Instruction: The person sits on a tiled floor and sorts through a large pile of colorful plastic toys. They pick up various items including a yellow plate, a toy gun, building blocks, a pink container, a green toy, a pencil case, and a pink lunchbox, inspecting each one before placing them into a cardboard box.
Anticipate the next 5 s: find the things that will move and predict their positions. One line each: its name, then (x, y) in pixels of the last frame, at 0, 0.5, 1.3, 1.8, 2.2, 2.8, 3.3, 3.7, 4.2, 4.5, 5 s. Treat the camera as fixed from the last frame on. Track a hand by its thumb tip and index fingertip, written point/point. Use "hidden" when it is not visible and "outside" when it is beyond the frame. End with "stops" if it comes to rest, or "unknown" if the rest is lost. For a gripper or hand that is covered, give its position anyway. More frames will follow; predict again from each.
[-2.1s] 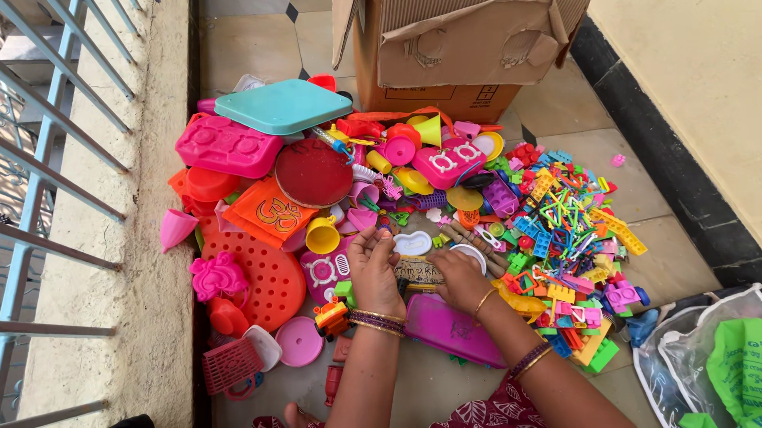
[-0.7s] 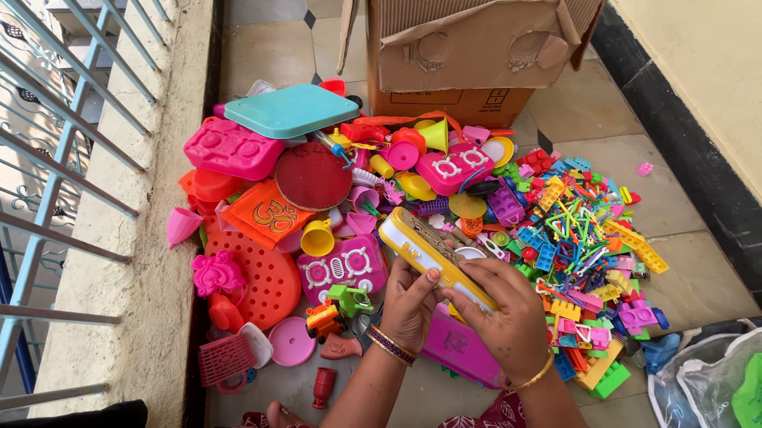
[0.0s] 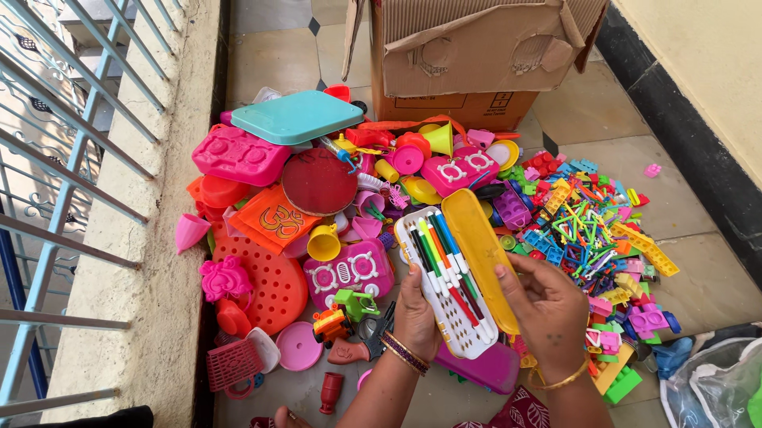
neon yellow marker: (431, 252) (429, 251) (406, 252) (405, 251) (403, 263) (403, 252) (400, 262) (388, 263) (405, 255) (406, 244) (405, 241)
left hand: (412, 264)/(445, 255) (401, 258)/(432, 250) (427, 260)/(412, 250) (437, 267)/(412, 247) (433, 261)/(409, 248) (430, 260)/(408, 248) (429, 260)/(406, 248) (426, 259)/(407, 251) (431, 262)/(380, 229) (415, 258)/(384, 225) (411, 253)/(384, 221)
right hand: (501, 271)/(505, 256) (525, 261)/(519, 254) (501, 267)/(496, 256) (502, 266)/(495, 256) (500, 267)/(492, 257) (495, 268)/(491, 258) (491, 272)/(489, 259) (490, 271)/(489, 259) (486, 275)/(488, 261) (489, 274)/(489, 260) (492, 270)/(495, 252)

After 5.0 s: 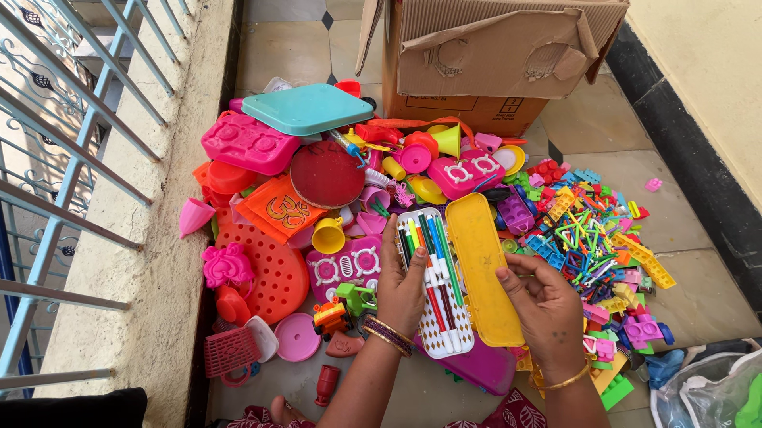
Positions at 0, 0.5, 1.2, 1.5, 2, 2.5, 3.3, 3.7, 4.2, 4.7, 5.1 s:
yellow and white pencil case: (460, 276) (459, 269) (487, 289) (480, 278) (474, 270) (473, 261) (471, 261) (469, 259) (472, 262) (481, 277) (485, 279)
neon yellow marker: (416, 238) (413, 245) (471, 264) (475, 303) (467, 313) (463, 308) (466, 311) (463, 310) (468, 314) (475, 327) (475, 322)
left hand: (421, 250)/(396, 217) (409, 249)/(387, 219) (453, 281)/(430, 238) (453, 286)/(410, 231) (431, 260)/(403, 226) (445, 277)/(391, 228) (467, 283)/(394, 222) (469, 289)/(391, 224) (458, 286)/(393, 227) (465, 290)/(413, 227) (445, 289)/(419, 225)
right hand: (502, 272)/(506, 254) (471, 290)/(485, 278) (480, 291)/(491, 290) (497, 335)/(510, 331) (478, 344)/(493, 336) (479, 323)/(484, 318) (494, 333)/(496, 317) (488, 327)/(490, 310) (486, 311)/(487, 292) (482, 301)/(476, 285) (482, 306)/(474, 291)

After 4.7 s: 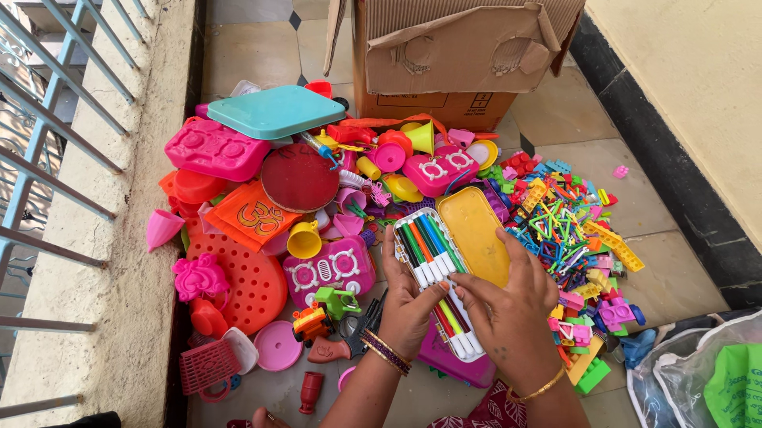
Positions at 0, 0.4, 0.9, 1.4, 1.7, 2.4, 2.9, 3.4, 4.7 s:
yellow and white pencil case: (458, 271) (462, 273) (462, 276) (461, 277) (454, 263) (454, 261) (463, 265) (452, 263) (431, 259)
neon yellow marker: (454, 321) (454, 315) (454, 316) (452, 317) (445, 306) (450, 313) (450, 319) (446, 311) (431, 294)
left hand: (444, 284)/(390, 225) (424, 285)/(396, 222) (426, 287)/(404, 224) (421, 287)/(402, 229) (423, 289)/(382, 224) (434, 290)/(380, 218) (415, 275)/(388, 221) (415, 263)/(380, 218) (394, 256)/(354, 222)
right hand: (459, 295)/(453, 279) (460, 300)/(452, 285) (468, 300)/(450, 285) (473, 301)/(458, 285) (456, 313)/(459, 301) (479, 305)/(461, 285) (453, 303)/(429, 290) (467, 310)/(444, 291) (509, 275)/(509, 242)

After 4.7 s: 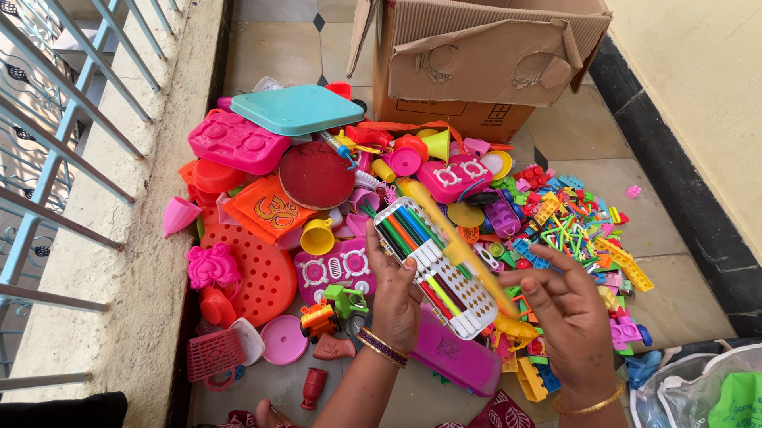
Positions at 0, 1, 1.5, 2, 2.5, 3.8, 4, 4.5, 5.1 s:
yellow and white pencil case: (448, 264) (452, 227) outside hidden hidden hidden hidden hidden hidden
purple pencil case with blue lid: (454, 352) (454, 352) (454, 352) (436, 340) (495, 286) (455, 283) (458, 287) (443, 277) (444, 274)
left hand: (412, 258)/(372, 223) (391, 240)/(364, 228) (379, 247)/(357, 233) (384, 248)/(363, 236) (429, 261)/(426, 247) (407, 274)/(450, 258) (412, 273)/(454, 259) (411, 287)/(439, 260) (421, 299)/(443, 262)
right hand: (526, 285)/(527, 252) (489, 251)/(475, 235) (491, 73)/(512, 60) (429, 378)/(435, 313) (476, 291)/(511, 250) (443, 323)/(464, 279) (445, 322)/(466, 281) (450, 316)/(463, 297) (438, 339)/(442, 332)

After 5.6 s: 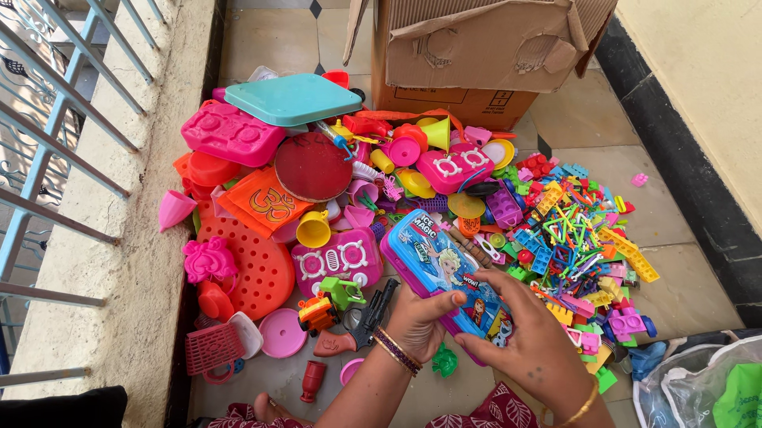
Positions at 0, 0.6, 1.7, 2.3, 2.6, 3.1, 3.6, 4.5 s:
purple pencil case with blue lid: (448, 281) (449, 278) (477, 262) (445, 265) (445, 262) (449, 259) (451, 257) (452, 285)
left hand: (462, 294)/(458, 254) (448, 296)/(441, 238) (407, 256)/(430, 240) (422, 259)/(434, 238) (462, 281)/(436, 245) (433, 273)/(437, 241) (450, 277)/(434, 235) (434, 270)/(416, 216)
right hand: (465, 341)/(479, 276) (466, 326)/(471, 276) (546, 275)/(516, 249) (443, 305)/(457, 248) (443, 316)/(454, 252) (430, 322)/(475, 245) (431, 327)/(471, 251) (472, 347)/(460, 249)

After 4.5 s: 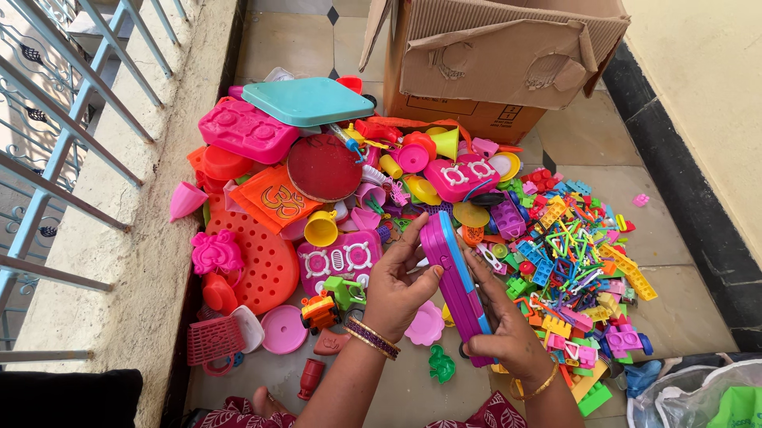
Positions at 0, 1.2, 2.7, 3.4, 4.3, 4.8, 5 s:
purple pencil case with blue lid: (457, 287) (457, 293) (495, 274) (513, 256) (474, 252) (471, 255) (465, 251)
left hand: (441, 271)/(425, 217) (439, 275)/(416, 234) (486, 332)/(477, 264) (469, 281)/(463, 251) (389, 258)/(418, 241) (395, 264)/(426, 244) (393, 261)/(426, 242)
right hand: (474, 348)/(467, 253) (454, 311)/(454, 258) (512, 274)/(493, 255) (558, 276)/(521, 252) (543, 270)/(563, 235) (521, 284)/(531, 248) (491, 295)/(492, 258)

